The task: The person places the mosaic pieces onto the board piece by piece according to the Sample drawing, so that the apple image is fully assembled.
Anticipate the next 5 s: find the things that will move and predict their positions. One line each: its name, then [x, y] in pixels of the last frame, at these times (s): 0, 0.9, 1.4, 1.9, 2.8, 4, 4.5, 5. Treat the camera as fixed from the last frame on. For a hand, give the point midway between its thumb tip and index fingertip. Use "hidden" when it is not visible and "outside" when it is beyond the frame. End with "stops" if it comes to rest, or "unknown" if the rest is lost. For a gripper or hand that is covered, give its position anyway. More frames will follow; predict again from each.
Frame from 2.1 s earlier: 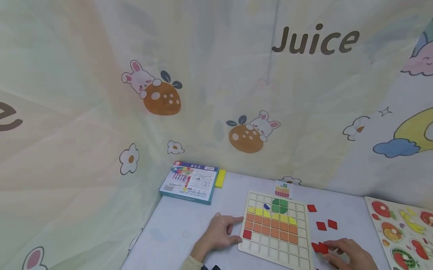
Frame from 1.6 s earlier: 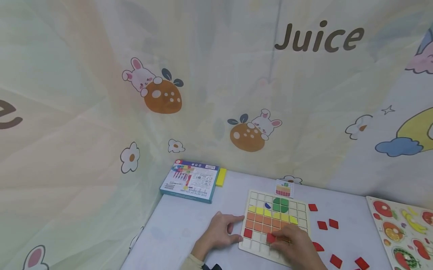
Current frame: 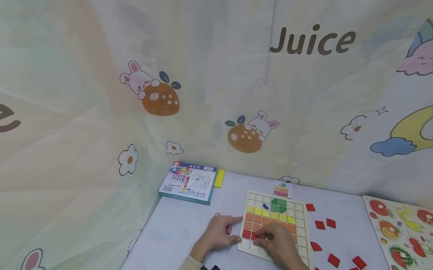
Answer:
red square mosaic tile: [334, 260] [334, 260] [332, 258] [307, 251] [265, 239] stops
right hand: [257, 241] [344, 269] [335, 265] unknown

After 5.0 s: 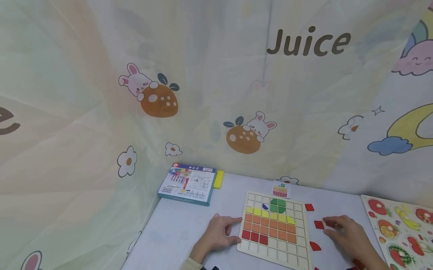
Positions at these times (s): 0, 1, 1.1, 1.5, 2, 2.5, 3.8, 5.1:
red square mosaic tile: [319, 224] [303, 229] [297, 232] [278, 242] [273, 242] stops
red square mosaic tile: [309, 207] [309, 207] [309, 207] [309, 207] [309, 207] [309, 207] [311, 210] [287, 247]
right hand: [326, 227] [308, 233] [301, 236] [281, 246] [276, 247] [277, 243] [315, 211] [289, 249]

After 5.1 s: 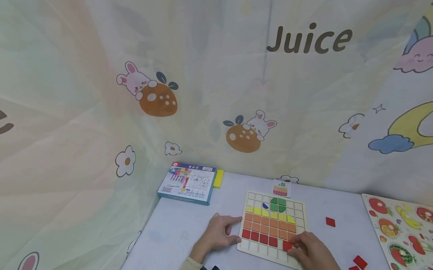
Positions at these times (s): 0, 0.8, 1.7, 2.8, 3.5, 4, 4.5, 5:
red square mosaic tile: [330, 221] [330, 221] [330, 221] [305, 239] [293, 247] stops
right hand: [289, 248] [286, 246] [337, 224] [310, 243] [296, 250] [298, 249] [325, 255] [315, 250]

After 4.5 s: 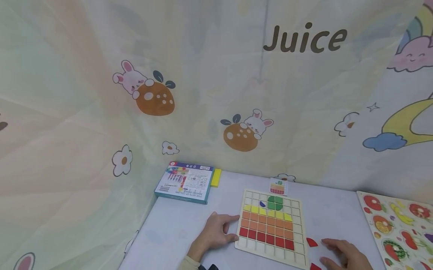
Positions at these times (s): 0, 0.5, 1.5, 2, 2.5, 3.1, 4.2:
red quarter-circle mosaic tile: [312, 242] [312, 242] [315, 246] [316, 243] [317, 240] [283, 231] [243, 241]
right hand: [321, 252] [311, 247] [315, 252] [317, 252] [319, 246] [286, 235] [244, 245]

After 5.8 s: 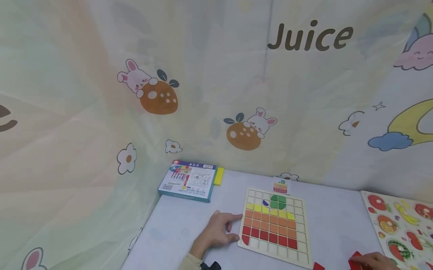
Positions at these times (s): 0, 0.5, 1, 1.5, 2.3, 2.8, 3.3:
red square mosaic tile: hidden hidden hidden [276, 238] [254, 241] stops

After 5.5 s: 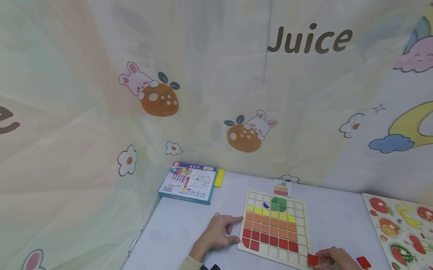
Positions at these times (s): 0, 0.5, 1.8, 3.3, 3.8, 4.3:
red square mosaic tile: hidden [274, 245] [264, 248] stops
red square mosaic tile: [363, 262] [363, 262] [363, 262] hidden hidden [336, 248]

